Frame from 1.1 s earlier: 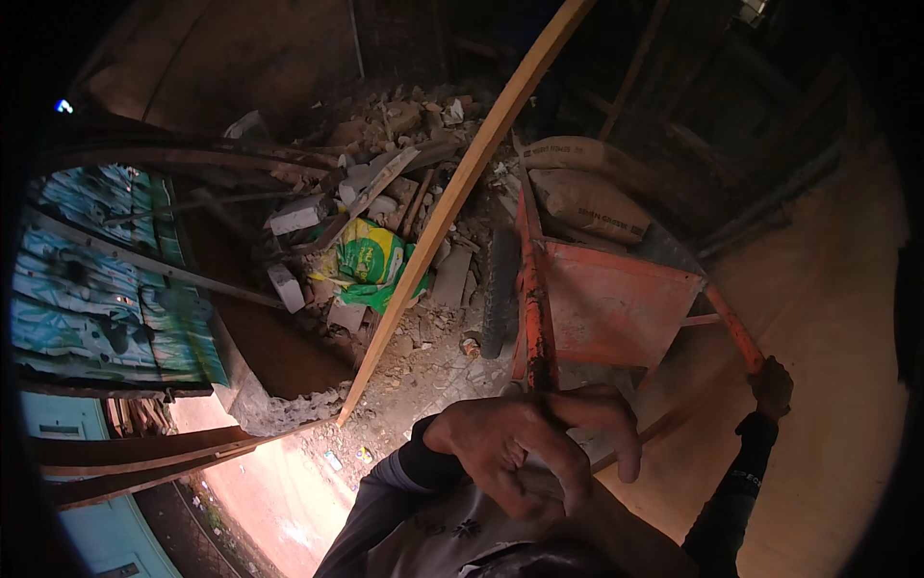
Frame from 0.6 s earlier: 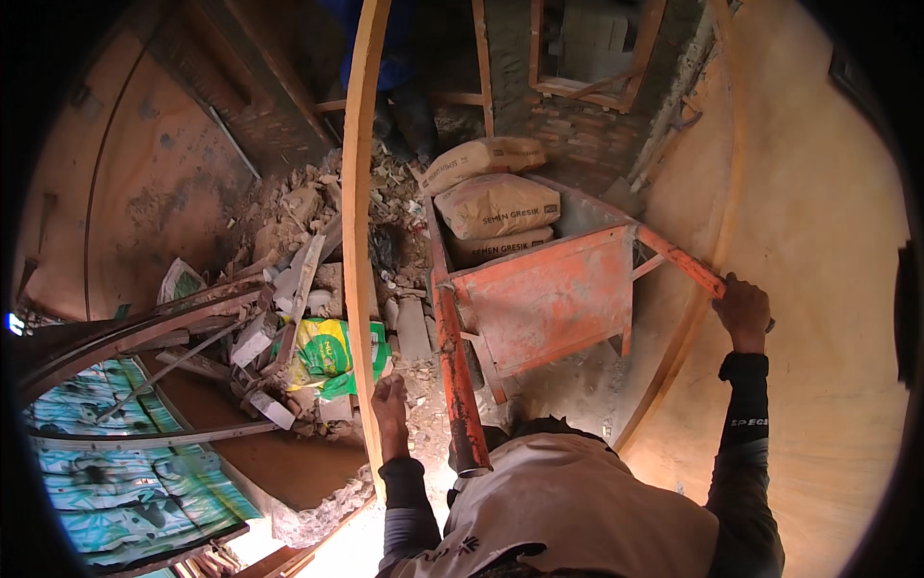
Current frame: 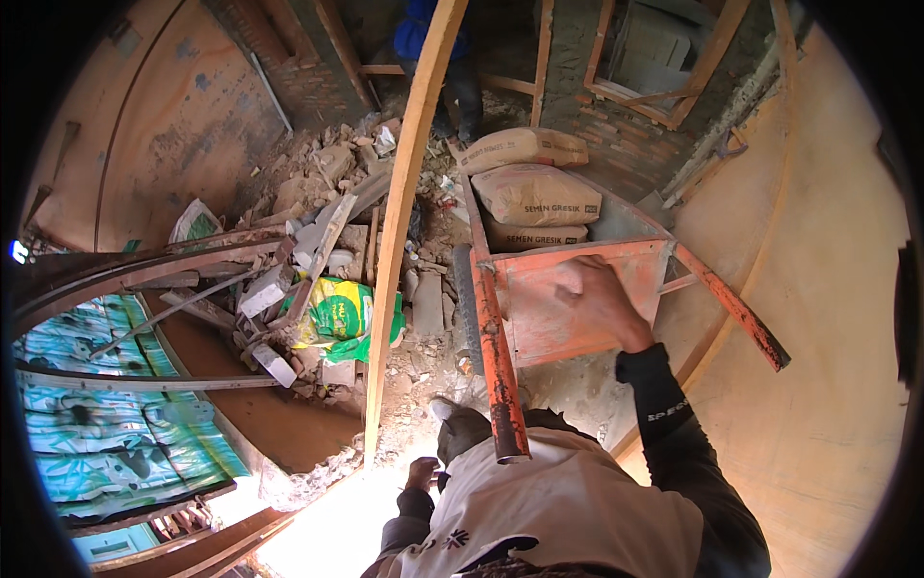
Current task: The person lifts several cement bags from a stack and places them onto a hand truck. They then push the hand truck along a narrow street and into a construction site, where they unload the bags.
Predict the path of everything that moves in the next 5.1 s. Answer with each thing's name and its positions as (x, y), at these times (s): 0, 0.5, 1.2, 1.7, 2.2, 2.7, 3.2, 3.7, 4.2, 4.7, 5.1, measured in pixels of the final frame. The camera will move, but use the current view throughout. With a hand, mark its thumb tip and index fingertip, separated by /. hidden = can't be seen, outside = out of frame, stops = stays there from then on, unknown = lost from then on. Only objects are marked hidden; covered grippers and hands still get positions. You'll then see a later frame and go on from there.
black smartphone: hidden hidden hidden hidden hidden hidden hidden hidden (388, 489) (289, 403) (271, 403)
left hand: (436, 462)/(438, 459) (429, 485)/(436, 483) (413, 455)/(421, 457) (408, 466)/(417, 469) (419, 456)/(419, 455) (434, 443)/(432, 441) (433, 458)/(430, 457) (424, 470)/(421, 469) (384, 489)/(380, 489) (280, 429)/(272, 401) (269, 438)/(254, 399)
right hand: (557, 291)/(563, 271) (468, 319)/(475, 284) (508, 309)/(513, 267) (505, 310)/(511, 271) (498, 308)/(505, 272) (501, 308)/(506, 269) (490, 310)/(499, 281) (482, 311)/(491, 287) (484, 312)/(493, 286) (306, 359)/(293, 315) (290, 406)/(262, 361)

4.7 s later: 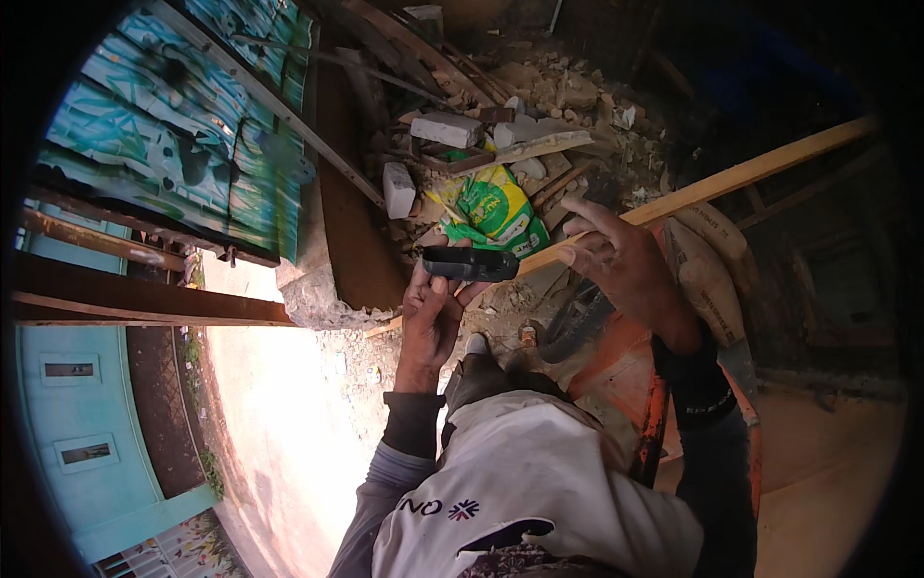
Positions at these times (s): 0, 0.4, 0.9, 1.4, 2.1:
black smartphone: (469, 264) (491, 262) (485, 300) (501, 301) (497, 277)
left hand: (439, 281)/(443, 242) (457, 294)/(450, 231) (451, 270)/(498, 264) (483, 290)/(499, 265) (474, 318)/(453, 254)
right hand: (562, 260)/(571, 207) (520, 290)/(524, 217) (516, 339)/(507, 237) (518, 324)/(511, 258) (520, 312)/(523, 228)

